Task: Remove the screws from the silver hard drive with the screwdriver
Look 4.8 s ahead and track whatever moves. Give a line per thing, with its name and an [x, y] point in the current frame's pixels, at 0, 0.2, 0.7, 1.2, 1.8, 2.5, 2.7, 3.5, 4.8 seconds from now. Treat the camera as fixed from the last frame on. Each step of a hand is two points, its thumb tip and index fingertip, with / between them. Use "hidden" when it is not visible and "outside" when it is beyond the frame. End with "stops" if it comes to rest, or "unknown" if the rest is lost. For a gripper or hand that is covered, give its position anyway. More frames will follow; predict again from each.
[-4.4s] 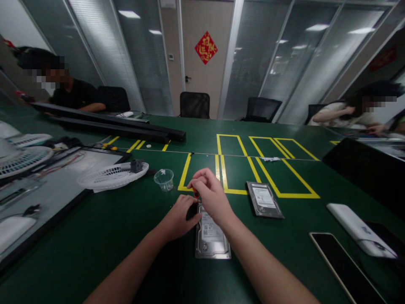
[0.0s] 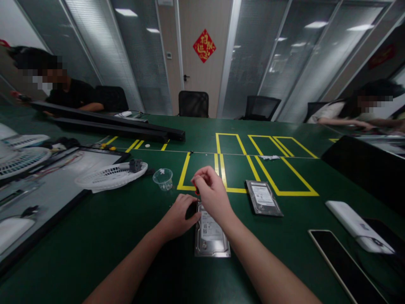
right hand: [196, 178]/[197, 178] [195, 178]/[196, 180] [195, 178]/[193, 180] [194, 178]/[194, 182] [193, 179]/[195, 181] [192, 179]/[192, 180] [193, 179]/[195, 180] [193, 179]/[194, 181] [192, 178]/[189, 183]

